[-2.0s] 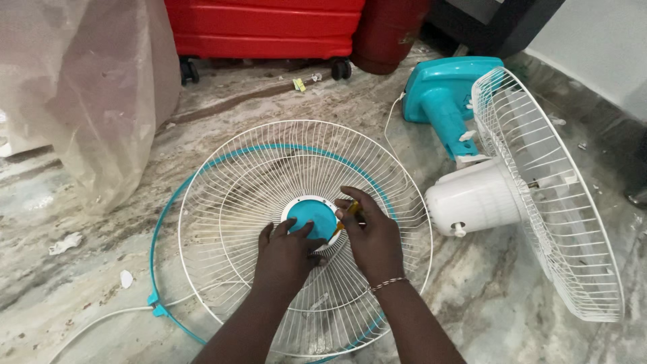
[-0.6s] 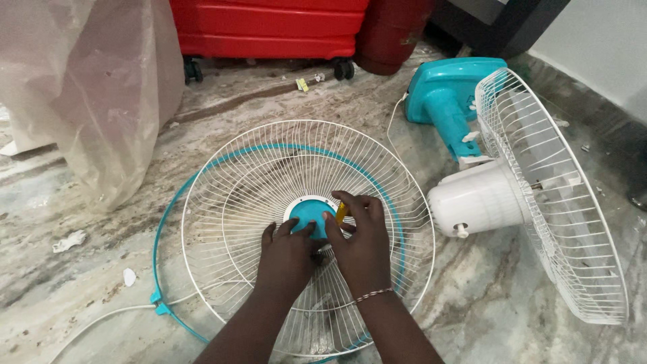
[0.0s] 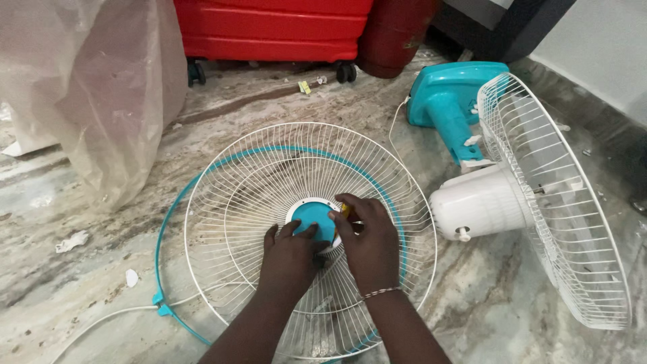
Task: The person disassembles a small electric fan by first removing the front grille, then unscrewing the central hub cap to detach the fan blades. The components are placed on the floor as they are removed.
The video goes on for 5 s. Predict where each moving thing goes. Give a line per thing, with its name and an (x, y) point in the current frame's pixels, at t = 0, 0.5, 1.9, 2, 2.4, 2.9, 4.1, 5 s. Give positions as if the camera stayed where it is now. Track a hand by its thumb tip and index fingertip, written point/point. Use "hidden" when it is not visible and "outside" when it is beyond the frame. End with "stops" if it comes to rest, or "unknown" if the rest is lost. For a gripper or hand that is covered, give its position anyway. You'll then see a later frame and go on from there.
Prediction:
yellow screwdriver: (344, 212) (347, 218) (346, 191) (345, 191) (340, 190) (336, 182) stops
left hand: (325, 263)/(327, 245) (329, 256)/(326, 245) (321, 243)/(316, 237) stops
right hand: (331, 217)/(339, 199) (345, 215)/(347, 193) (355, 187)/(360, 174) (354, 186)/(359, 176) (348, 187)/(352, 173) (336, 176)/(341, 156) (325, 179)/(332, 158) (337, 183)/(345, 152)

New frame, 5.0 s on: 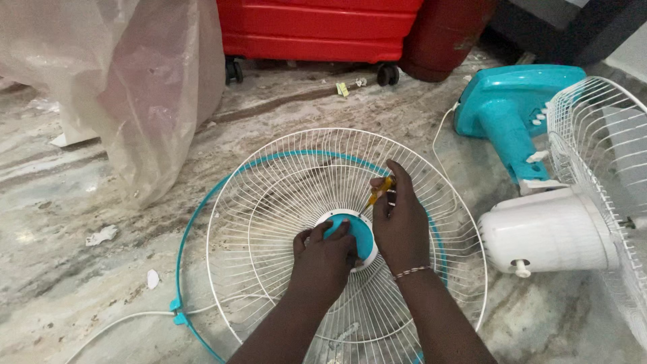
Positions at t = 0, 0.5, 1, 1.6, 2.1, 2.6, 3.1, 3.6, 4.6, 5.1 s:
yellow screwdriver: (377, 194) (381, 194) (396, 193) (378, 225) (371, 223) (382, 214) (384, 195) (373, 195) (375, 179) (373, 179)
right hand: (381, 196)/(392, 163) (378, 198)/(396, 165) (388, 198)/(396, 172) (366, 223)/(369, 218) (360, 219)/(361, 216) (371, 216)/(371, 208) (387, 181)/(388, 164) (379, 188)/(380, 172) (368, 182)/(382, 159) (370, 177)/(373, 154)

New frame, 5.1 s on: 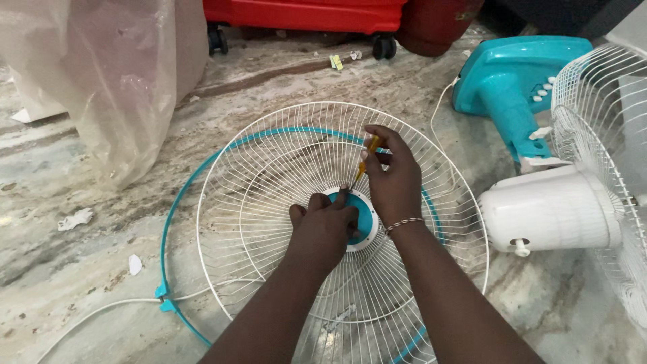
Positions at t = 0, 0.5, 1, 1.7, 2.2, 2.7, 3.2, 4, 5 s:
white wire front grille: (342, 226) (342, 226) (342, 226) (342, 226) (342, 226) (333, 233) (355, 211) (387, 178) (365, 206)
yellow screwdriver: (367, 158) (363, 191) (362, 198) (375, 196) (375, 210) hidden hidden hidden hidden
round teal hub cap: (356, 216) (356, 216) (356, 216) (356, 216) (356, 216) (356, 216) (356, 216) (348, 223) (175, 223)
left hand: (353, 234)/(352, 227) (342, 221)/(348, 215) (338, 212)/(340, 200) (343, 195)/(340, 194) (339, 194)/(341, 196) (267, 140)/(271, 141) (167, 88)/(167, 90) (313, 217)/(308, 211) (160, 242)/(163, 240)
right hand: (363, 156)/(368, 131) (349, 189)/(354, 188) (348, 198)/(353, 193) (352, 192)/(354, 191) (348, 202)/(345, 200) (332, 276)/(342, 244) (344, 241)/(362, 218) (374, 212)/(391, 192) (347, 234)/(363, 216)

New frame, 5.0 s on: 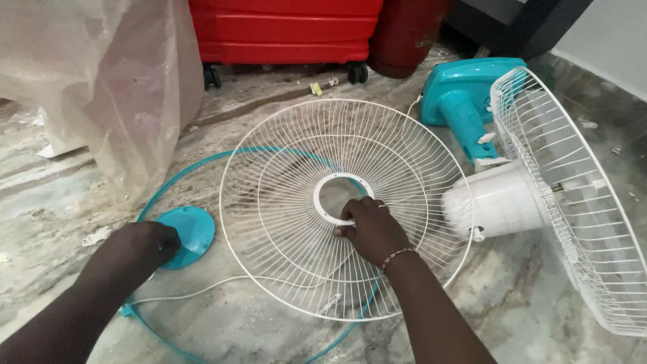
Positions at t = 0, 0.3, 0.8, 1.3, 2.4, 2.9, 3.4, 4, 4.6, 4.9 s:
white wire front grille: (346, 206) (335, 217) (333, 216) (333, 215) (331, 211) (314, 219) (321, 214) (309, 215) (277, 216) (239, 181)
yellow screwdriver: hidden hidden hidden hidden hidden hidden hidden hidden (486, 227) (509, 227)
round teal hub cap: (184, 237) (181, 237) (169, 235) stops
translucent plastic bag: (116, 86) (116, 86) (116, 86) (116, 86) (116, 86) (116, 86) (39, 54) (44, 42) (84, 62) (84, 62)
left hand: (172, 253)/(174, 252) (173, 252)/(176, 247) (192, 243)/(194, 237) (93, 232)/(94, 225) outside (135, 186)/(84, 196) (80, 156)/(50, 151) (141, 168)/(111, 152) (152, 212)/(148, 219) (137, 216)/(124, 224)
right hand: (335, 235)/(348, 219) (325, 246)/(338, 230) (322, 244)/(334, 228) (323, 244)/(332, 227) (329, 245)/(327, 223) (296, 263)/(307, 236) (303, 267)/(315, 239) (306, 270)/(308, 223) (473, 223)/(471, 204) (497, 225)/(482, 200)

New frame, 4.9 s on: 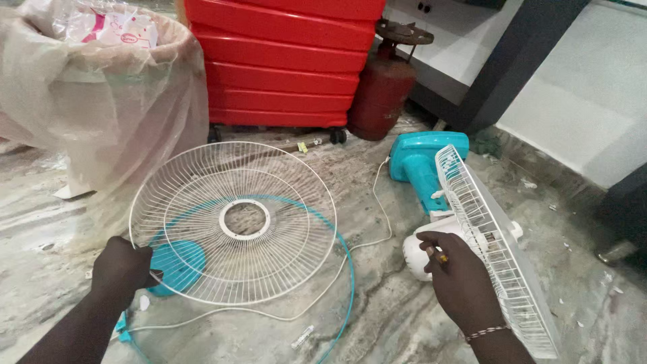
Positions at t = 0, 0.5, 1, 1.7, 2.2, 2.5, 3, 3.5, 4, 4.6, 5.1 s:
white wire front grille: (237, 221) (255, 205) (262, 211) stops
yellow screwdriver: (440, 257) (523, 241) (560, 250) (487, 268) (401, 269) (395, 272) (352, 315) (370, 295) (351, 276) (238, 233) (261, 259)
teal and white table fan: (466, 233) (466, 233) (469, 241) (441, 237) (425, 243) (412, 234) (388, 230) (374, 234) (383, 232) stops
left hand: (150, 251)/(138, 257) (178, 241)/(175, 246) (269, 253)/(261, 235) (324, 302)/(321, 295) (387, 323)/(371, 280) (358, 287)/(344, 260) (297, 231)/(292, 213) (277, 223)/(267, 207) (318, 293)/(316, 290) (216, 248)/(212, 253) (243, 271)/(231, 270)
right hand: (431, 255)/(421, 236) (511, 227)/(529, 211) (533, 233)/(523, 223) (451, 254)/(459, 260) (358, 261)/(366, 236) (359, 259)/(370, 245) (337, 315)/(329, 289) (347, 297)/(349, 286) (338, 272)/(340, 249) (365, 255)/(366, 244) (394, 256)/(401, 225)

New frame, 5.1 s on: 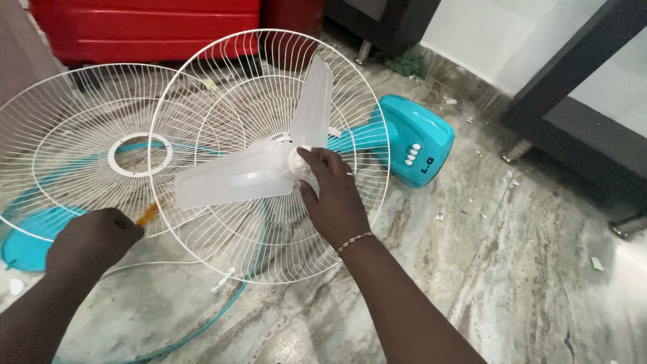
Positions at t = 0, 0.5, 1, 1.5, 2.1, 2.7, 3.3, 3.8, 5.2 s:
left hand: (141, 234)/(128, 236) (148, 232)/(135, 236) (113, 196)/(106, 194) (254, 174)/(257, 145) (297, 196)/(303, 136) (302, 186)/(303, 137) (304, 203)/(306, 140) (305, 201)/(308, 140) (307, 199)/(311, 137)
right hand: (298, 185)/(300, 151) (303, 174)/(303, 154) (319, 176)/(295, 165) (304, 180)/(293, 156) (291, 166)/(316, 162) (294, 163)/(314, 153) (295, 154)/(315, 162) (298, 156)/(318, 169) (300, 158)/(327, 170)

